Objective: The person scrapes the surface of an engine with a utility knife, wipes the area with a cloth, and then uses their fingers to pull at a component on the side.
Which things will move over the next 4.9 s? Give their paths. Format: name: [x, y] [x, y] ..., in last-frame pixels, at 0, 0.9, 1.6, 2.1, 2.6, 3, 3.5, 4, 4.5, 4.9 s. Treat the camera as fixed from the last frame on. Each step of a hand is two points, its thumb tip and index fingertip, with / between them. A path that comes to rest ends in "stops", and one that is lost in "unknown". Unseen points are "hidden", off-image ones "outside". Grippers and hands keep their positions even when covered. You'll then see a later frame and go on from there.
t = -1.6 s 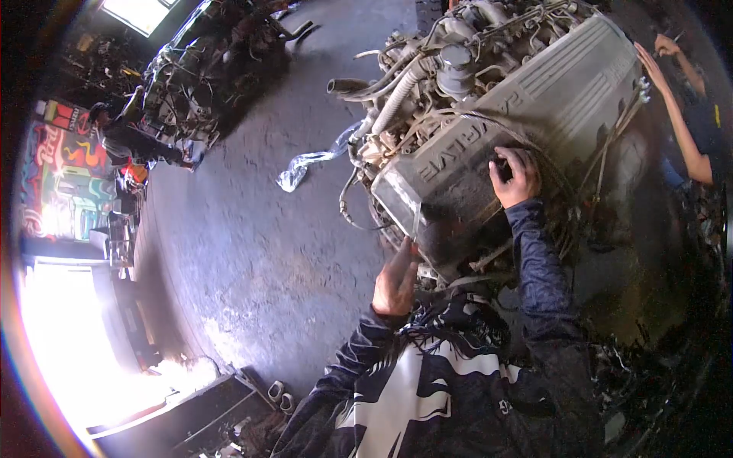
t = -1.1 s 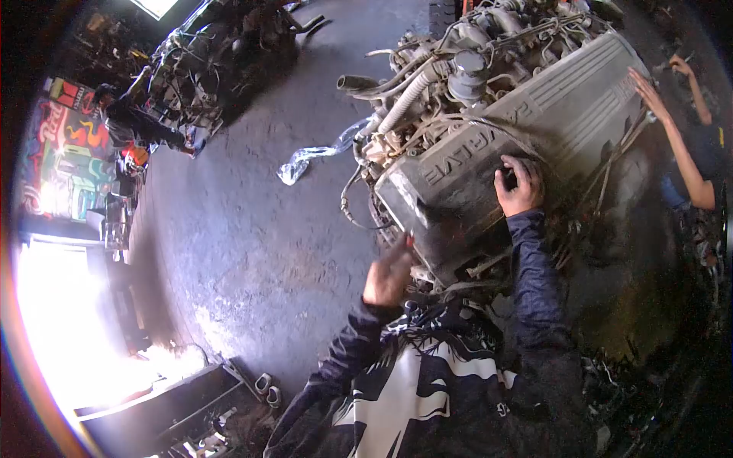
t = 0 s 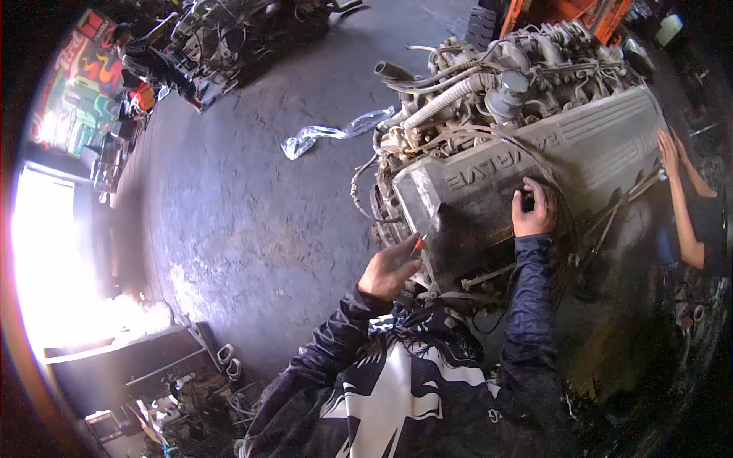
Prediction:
red and black utility knife: [419, 245] [424, 248] [423, 252] [422, 252] [420, 253] [417, 246] [391, 223] stops
left hand: [418, 262]/[415, 236] [424, 268]/[417, 237] [424, 269]/[417, 240] [424, 274]/[418, 243] [424, 274]/[417, 243] [422, 267]/[415, 237] [394, 245]/[386, 218] [391, 221]/[386, 212] [390, 226]/[385, 217] [391, 229]/[387, 220]

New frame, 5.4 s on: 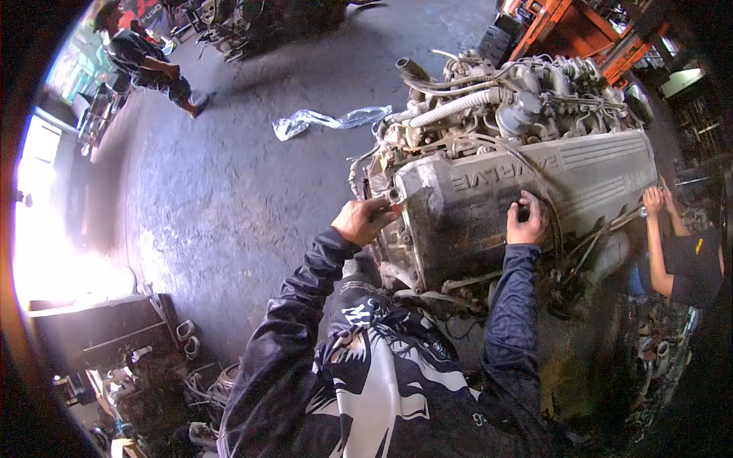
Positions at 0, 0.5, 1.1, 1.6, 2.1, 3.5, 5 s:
red and black utility knife: [394, 208] [395, 212] [409, 240] [431, 225] [441, 222] [504, 227] [493, 283]
left hand: [394, 216]/[391, 207] [395, 218]/[392, 208] [410, 247]/[412, 241] [375, 256]/[374, 253] [314, 282]/[309, 284] [307, 298]/[305, 299] [312, 298]/[310, 300]
right hand: [518, 205]/[526, 192] [519, 205]/[526, 191] [461, 252]/[480, 229] [434, 250]/[441, 228] [441, 244]/[447, 222] [509, 243]/[515, 233] [486, 301]/[497, 288]

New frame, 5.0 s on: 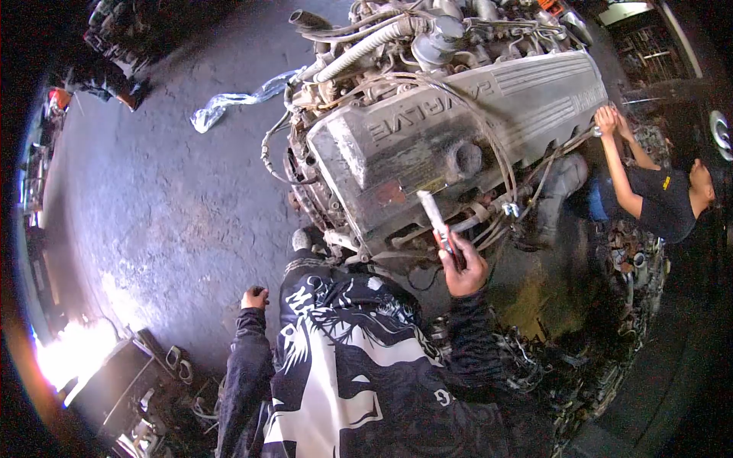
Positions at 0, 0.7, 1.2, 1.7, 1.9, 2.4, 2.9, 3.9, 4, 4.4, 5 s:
red and black utility knife: [443, 235] [441, 236] [440, 239] [440, 240] [436, 239] [451, 229] [452, 226] [445, 236] [435, 243] [437, 235] [408, 237]
left hand: [266, 290]/[265, 292] [267, 288]/[266, 290] [269, 289]/[268, 292] [268, 283]/[267, 285] [270, 284]/[268, 285] [269, 285]/[267, 286] [268, 289]/[266, 291] [268, 283]/[266, 284] [269, 282]/[267, 284] [275, 288]/[273, 290] [282, 288]/[281, 291]
right hand: [440, 256]/[449, 238] [440, 254]/[449, 238] [441, 255]/[451, 239] [442, 256]/[452, 240] [438, 257]/[448, 240] [445, 248]/[454, 233] [450, 242]/[459, 226] [445, 253]/[455, 240] [441, 257]/[450, 242] [435, 251]/[443, 235] [414, 250]/[420, 233]

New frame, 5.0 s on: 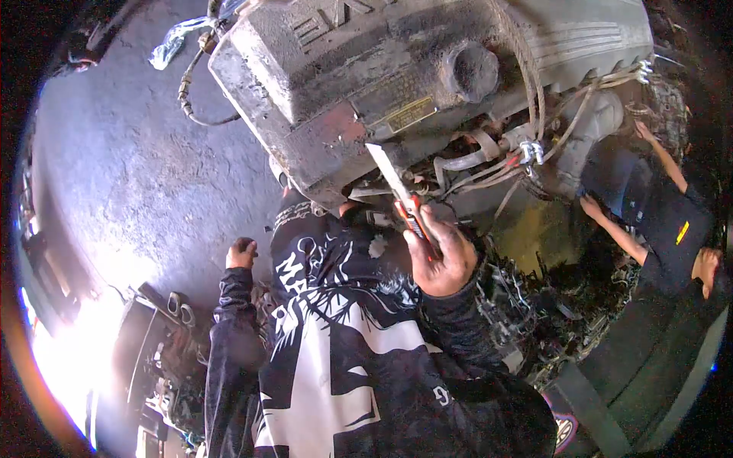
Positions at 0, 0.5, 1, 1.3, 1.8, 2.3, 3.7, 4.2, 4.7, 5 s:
red and black utility knife: [410, 208] [421, 185] [423, 187] [453, 195] [438, 213] [457, 204] [451, 198] [447, 190] [456, 194] [470, 223]
left hand: [253, 243]/[253, 245] [253, 244]/[252, 245] [244, 242]/[243, 243] [239, 244]/[239, 245] [240, 249]/[239, 249] [235, 245]/[235, 245] [238, 248]/[237, 248] [241, 249]/[239, 249] stops
right hand: [420, 230]/[432, 206] [421, 206]/[441, 179] [436, 212]/[452, 183] [451, 228]/[465, 199] [441, 243]/[453, 214] [464, 236]/[479, 203] [459, 233]/[474, 198] [458, 224]/[473, 188] [458, 224]/[483, 200] [476, 254]/[489, 222]

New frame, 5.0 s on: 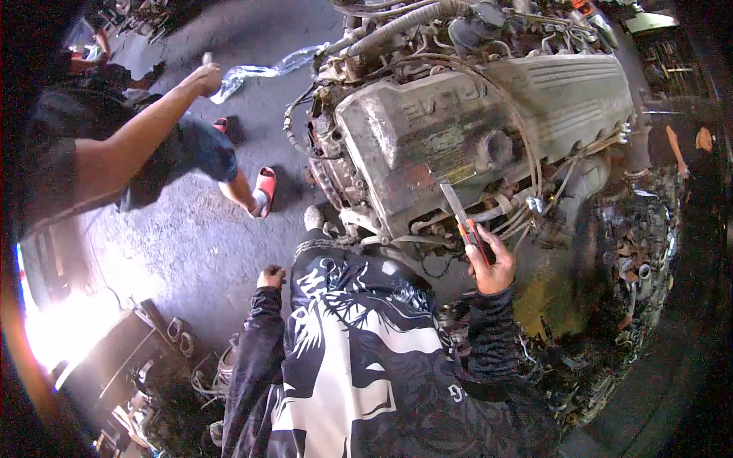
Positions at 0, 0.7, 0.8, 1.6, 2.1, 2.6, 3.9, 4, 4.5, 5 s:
red and black utility knife: [467, 229] [456, 208] [455, 206] [459, 231] [455, 216] [464, 221] [399, 206] [399, 226] [447, 227] [459, 199]
left hand: [283, 268]/[281, 269] [280, 273]/[278, 273] [279, 271]/[278, 272] [279, 266]/[277, 269] [280, 271]/[279, 272] [283, 276]/[282, 278] [245, 234]/[245, 236] [247, 239]/[247, 241] [247, 235]/[247, 238] [270, 275]/[271, 277]
right hand: [472, 248]/[479, 229] [462, 227]/[468, 207] [462, 225]/[468, 206] [465, 254]/[474, 230] [462, 237]/[472, 214] [468, 243]/[474, 219] [383, 226]/[410, 209] [384, 244]/[414, 225] [443, 247]/[459, 219] [468, 221]/[465, 189]

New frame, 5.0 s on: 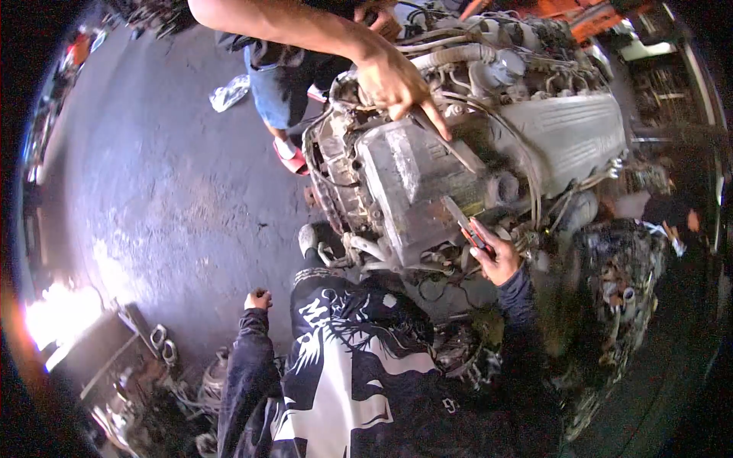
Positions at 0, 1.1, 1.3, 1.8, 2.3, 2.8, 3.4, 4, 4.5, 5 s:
red and black utility knife: [470, 231] [458, 250] [453, 261] [431, 269] [446, 260] [410, 274] [447, 269] [424, 287] [428, 287] [501, 245]
left hand: [268, 291]/[268, 294] [297, 317]/[295, 318] [298, 318]/[296, 319] [291, 319]/[290, 320] [294, 322]/[293, 322] [295, 313]/[293, 314] [295, 321]/[293, 321] [296, 313]/[294, 313] stops
right hand: [476, 251]/[475, 222] [473, 280]/[456, 259] [463, 285]/[457, 268] [447, 286]/[448, 268] [445, 279]/[459, 258] [419, 289]/[425, 268] [445, 288]/[459, 268] [435, 301]/[441, 283] [443, 300]/[451, 279] [485, 269]/[497, 249]

